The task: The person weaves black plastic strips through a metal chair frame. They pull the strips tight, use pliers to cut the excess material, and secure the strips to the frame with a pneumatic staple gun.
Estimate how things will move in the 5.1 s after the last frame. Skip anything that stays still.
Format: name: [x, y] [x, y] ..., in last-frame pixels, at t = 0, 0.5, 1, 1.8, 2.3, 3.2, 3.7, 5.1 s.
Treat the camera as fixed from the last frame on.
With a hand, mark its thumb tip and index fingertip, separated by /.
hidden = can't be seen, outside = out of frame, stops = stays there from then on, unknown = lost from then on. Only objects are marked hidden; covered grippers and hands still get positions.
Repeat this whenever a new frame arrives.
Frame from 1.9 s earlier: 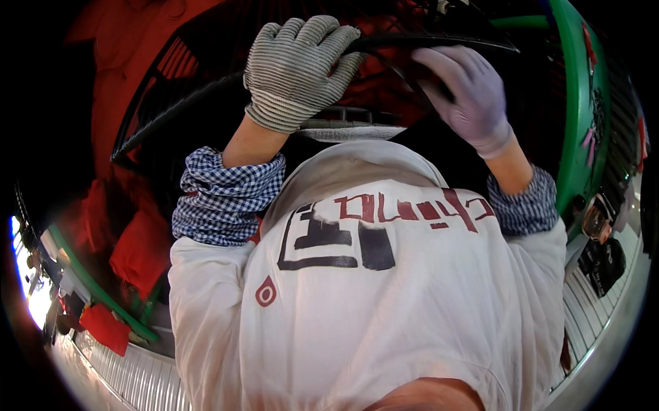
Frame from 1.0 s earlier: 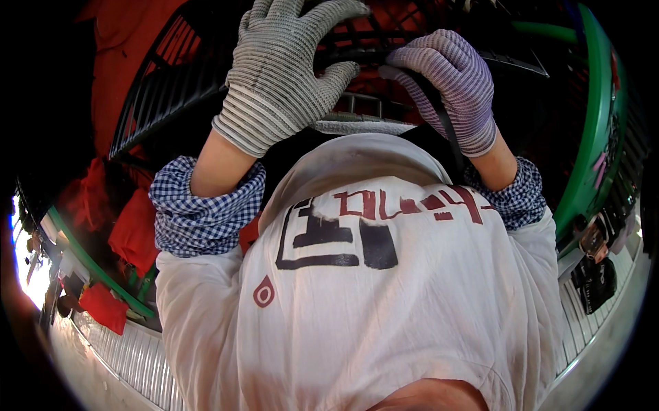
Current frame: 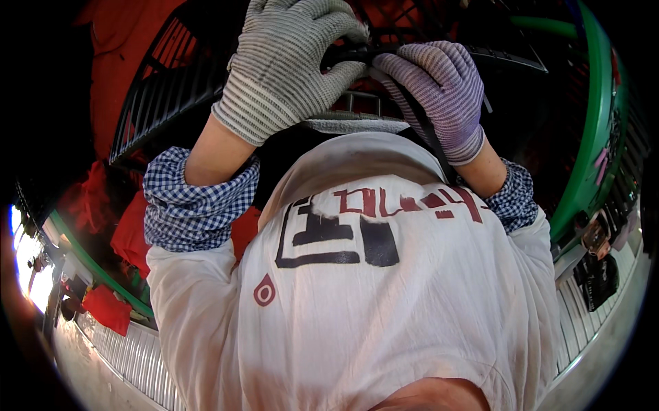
black metal chair frame: [299, 67] [290, 66] [286, 64] [286, 54] [290, 49] [290, 56] [282, 57] [291, 60]
black plastic strip: [414, 105] [407, 108] [401, 116] [398, 83] [409, 90] [472, 114] [429, 33] hidden
left hand: [349, 64]/[350, 37] [342, 61]/[347, 22] [358, 64]/[364, 31] [358, 58]/[355, 28] [356, 55]/[353, 25] [355, 56]/[351, 26] [353, 55]/[347, 28] [359, 57]/[355, 31]
right hand: [393, 77]/[378, 58] [387, 81]/[369, 54] [381, 93]/[365, 73] [355, 53]/[349, 44] [346, 53]/[344, 46] [417, 77]/[426, 65] outside [568, 133]/[520, 107]

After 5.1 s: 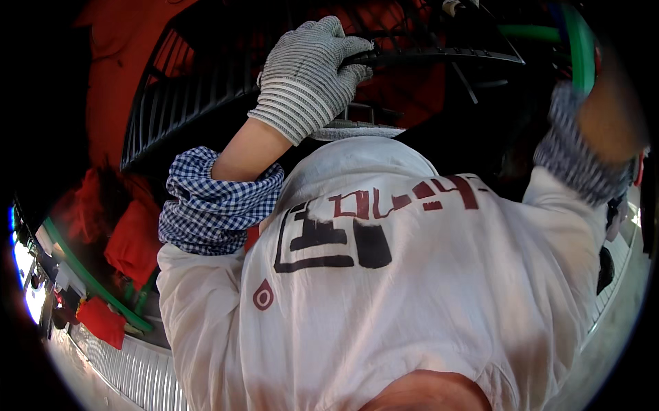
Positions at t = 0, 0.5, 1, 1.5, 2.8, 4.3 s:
black metal chair frame: [299, 67] [305, 59] [313, 58] [314, 60] [305, 65] outside
black plastic strip: hidden [373, 72] [462, 102] [447, 89] [415, 53] [366, 85]
left hand: [362, 65]/[358, 41] [355, 66]/[352, 40] [367, 56]/[349, 35] [370, 56]/[351, 36] [348, 66]/[338, 34] [339, 39]/[340, 27]
right hand: [546, 98]/[508, 86] [386, 77]/[374, 84] [542, 156]/[534, 162] [510, 125]/[514, 118] [352, 24]/[363, 32] [354, 60]/[359, 61]

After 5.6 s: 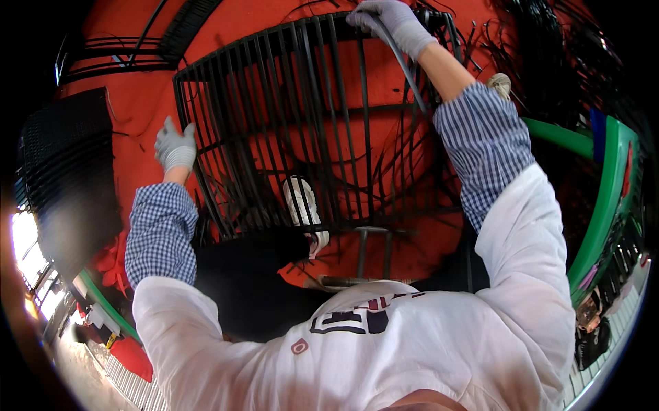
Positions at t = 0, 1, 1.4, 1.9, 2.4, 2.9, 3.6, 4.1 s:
black metal chair frame: [314, 123] [315, 127] [327, 99] [376, 87] [327, 119] [333, 134] [331, 133] [332, 140]
black plastic strip: [402, 62] [375, 49] [480, 23] [484, 222] [387, 237] [429, 253] [409, 211] [373, 188]
left hand: [200, 115]/[176, 107] [177, 120]/[191, 124] [134, 89]/[158, 90] [100, 172]/[112, 138] [177, 197]/[192, 182] [187, 191]/[200, 181] [190, 181]/[200, 173] [191, 191]/[199, 184]
right hand: [370, 2]/[364, 11] [338, 10]/[350, 13] outside [520, 184]/[522, 176] [393, 212]/[395, 207] [412, 226]/[414, 227] [402, 188]/[397, 185] [390, 174]/[388, 165]

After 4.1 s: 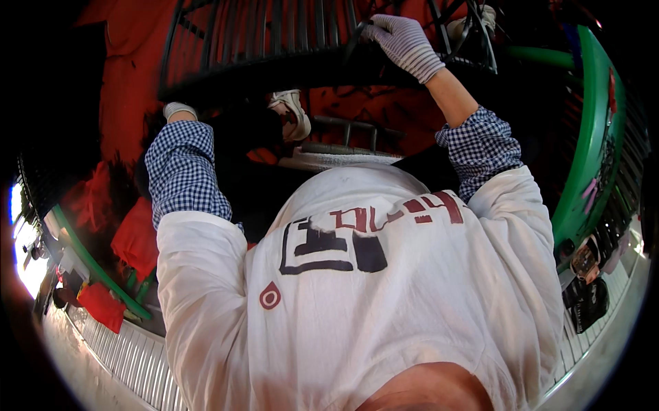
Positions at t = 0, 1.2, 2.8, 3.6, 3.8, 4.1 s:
black metal chair frame: [314, 41] [342, 34] [342, 36] [337, 39] stops
black plastic strip: [352, 43] [415, 28] [386, 14] [373, 26] [379, 19] [400, 37]
left hand: [171, 83]/[179, 79] outside [373, 11]/[363, 12] [371, 8]/[364, 10] [370, 9]/[365, 10] [363, 2]/[364, 8]
right hand: [368, 28]/[367, 25] outside [389, 7]/[388, 1] [371, 26]/[365, 13] [377, 12]/[373, 6] [387, 13]/[381, 9]

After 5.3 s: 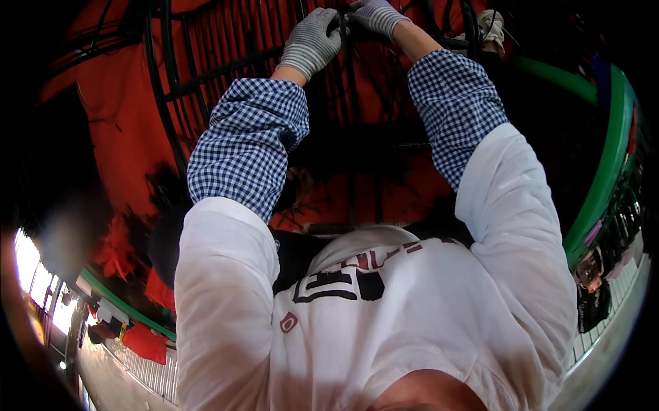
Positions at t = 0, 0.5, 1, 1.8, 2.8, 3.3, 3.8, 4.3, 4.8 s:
black metal chair frame: [324, 77] [319, 81] [317, 81] [324, 81] [319, 81] [322, 81] [326, 80] [325, 61] [327, 55]
black plastic strip: [345, 26] [377, 17] [350, 54] [351, 27] [353, 50] [375, 67] [354, 35] hidden hidden
left hand: [335, 27]/[331, 19] [354, 40]/[348, 30] [352, 43]/[351, 38] [348, 22]/[346, 19] [351, 37]/[348, 39] [334, 28]/[336, 30] [360, 33]/[340, 37] [327, 21]/[324, 21] [354, 8]/[345, 7]
right hand: [341, 12]/[341, 8] [382, 6]/[383, 1] [363, 68]/[349, 60] [360, 20]/[350, 12] [359, 55]/[346, 44] [370, 29]/[364, 28] [350, 24]/[349, 16] [574, 168]/[586, 160] [548, 284]/[551, 282]

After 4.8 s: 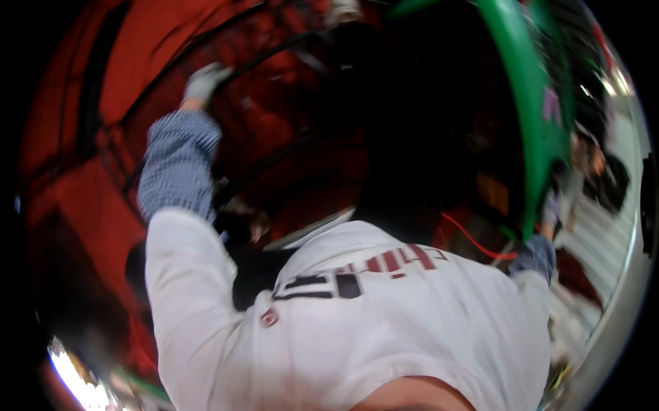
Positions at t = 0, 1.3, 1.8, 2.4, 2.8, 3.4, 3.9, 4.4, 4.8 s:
black metal chair frame: [237, 108] [231, 139] [231, 138] [233, 135] [229, 130] [233, 90] [223, 89] [215, 126] [223, 123]
black plastic strip: hidden hidden hidden hidden hidden hidden hidden [216, 74] [228, 57]
pneumatic staple gun: [556, 187] [238, 88] [240, 85] [245, 84] [236, 83] [547, 121] [563, 166] hidden hidden
pink-handled pliers: [551, 103] [551, 103] [551, 103] [551, 103] [551, 103] [551, 103] [551, 103] [546, 56] [279, 56]
left hand: [237, 61]/[233, 63] [244, 66]/[232, 79] [243, 64]/[237, 78] [244, 64]/[239, 75] [237, 68]/[231, 81] [221, 79]/[213, 72] [209, 83]/[203, 72] [209, 77]/[208, 72] [229, 58]/[223, 59]
right hand: [555, 193]/[557, 191] [261, 87]/[272, 81] [260, 84]/[273, 78] [261, 82]/[277, 79] [256, 74]/[273, 75] [538, 111]/[540, 116] [536, 93]/[551, 93] [556, 50]/[538, 41] [296, 65]/[282, 41]

